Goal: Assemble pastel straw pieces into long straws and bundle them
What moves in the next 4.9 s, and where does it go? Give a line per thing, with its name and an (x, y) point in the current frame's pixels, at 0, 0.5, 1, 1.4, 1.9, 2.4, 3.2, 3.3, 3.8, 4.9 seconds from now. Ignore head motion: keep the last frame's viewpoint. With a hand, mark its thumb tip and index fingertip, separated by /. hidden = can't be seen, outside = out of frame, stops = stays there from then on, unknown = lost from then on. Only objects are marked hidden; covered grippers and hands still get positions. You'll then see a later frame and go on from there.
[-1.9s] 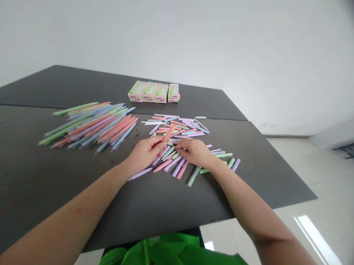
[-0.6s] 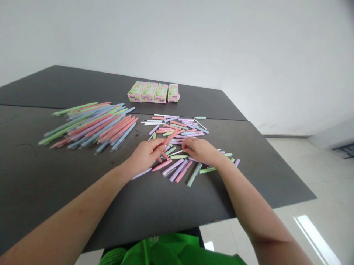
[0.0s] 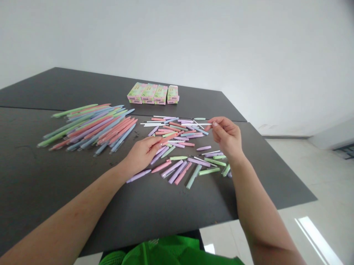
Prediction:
thin white stick: (198, 124) (194, 130) (191, 135) (183, 139) (180, 133) (181, 134) (187, 134) (187, 134) (188, 136) (181, 143)
right hand: (213, 124)/(209, 124) (211, 127)/(206, 128) (203, 131)/(199, 133) (192, 136)/(190, 137) (200, 141)/(200, 134) (194, 137)/(193, 130) (198, 132)/(198, 130) (197, 133)/(197, 131) (198, 135)/(197, 133) (188, 141)/(184, 139)

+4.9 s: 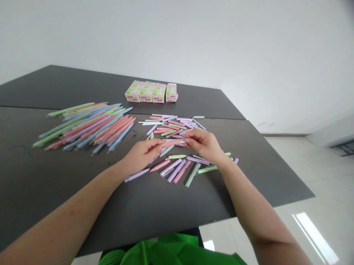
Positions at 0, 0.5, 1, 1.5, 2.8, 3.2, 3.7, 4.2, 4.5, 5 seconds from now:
pink tube piece: (169, 144) (164, 150) (162, 149) (162, 149) (159, 147) (156, 144) (147, 135) (142, 132) (137, 129) (136, 128)
thin white stick: (179, 141) (171, 149) (168, 148) (168, 148) (166, 144) (162, 139) (153, 129) (148, 125) (144, 121) (143, 120)
left hand: (164, 148)/(168, 145) (169, 155)/(173, 156) (167, 152)/(167, 155) (167, 153)/(167, 157) (165, 148)/(168, 147) (160, 143)/(164, 145) (152, 135)/(156, 136) (146, 131)/(152, 130) (143, 129)/(148, 131) (142, 127)/(145, 136)
right hand: (186, 140)/(182, 138) (174, 149)/(171, 146) (181, 143)/(179, 142) (179, 145)/(178, 144) (194, 134)/(191, 134) (185, 144)/(185, 145) (178, 141)/(174, 140) (153, 144)/(148, 145) (143, 150)/(143, 152) (140, 151)/(139, 150)

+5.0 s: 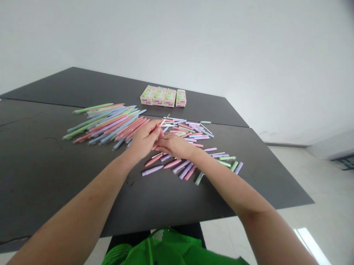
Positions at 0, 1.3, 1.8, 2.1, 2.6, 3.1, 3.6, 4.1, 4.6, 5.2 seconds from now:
pink tube piece: (157, 127) (174, 146) (178, 149) (178, 149) (178, 149) (178, 147) stops
thin white stick: (164, 121) (182, 144) hidden hidden hidden hidden hidden hidden hidden hidden
pink tapered tube piece: (156, 147) (202, 141) (193, 146) (193, 145) (191, 147) (190, 146) (189, 146) (187, 148) stops
left hand: (163, 127)/(164, 135) (178, 149)/(183, 144) (179, 151)/(184, 146) (179, 151)/(184, 146) (178, 151)/(183, 147) (177, 150)/(182, 145) stops
right hand: (157, 149)/(154, 148) (196, 144)/(194, 141) (189, 149)/(187, 146) (188, 149)/(186, 146) (185, 148)/(186, 151) (190, 151)/(189, 144) (190, 148)/(188, 148) (190, 144)/(190, 154) (188, 147)/(188, 149) (188, 148)/(187, 148)

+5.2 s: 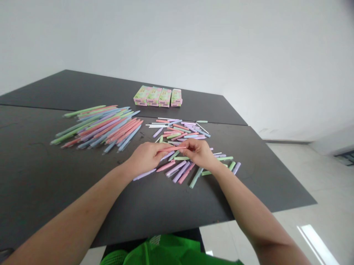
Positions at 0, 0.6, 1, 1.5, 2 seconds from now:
pink tube piece: (168, 149) (150, 135) (109, 126) hidden hidden
pink tapered tube piece: (179, 148) (161, 130) hidden hidden hidden
left hand: (168, 152)/(176, 147) (153, 136)/(156, 133) (125, 125)/(125, 116) (162, 146)/(168, 145) (167, 157)/(173, 151)
right hand: (181, 150)/(180, 150) (183, 143)/(181, 140) (182, 146)/(180, 145) (192, 139)/(189, 138) (195, 148)/(191, 149)

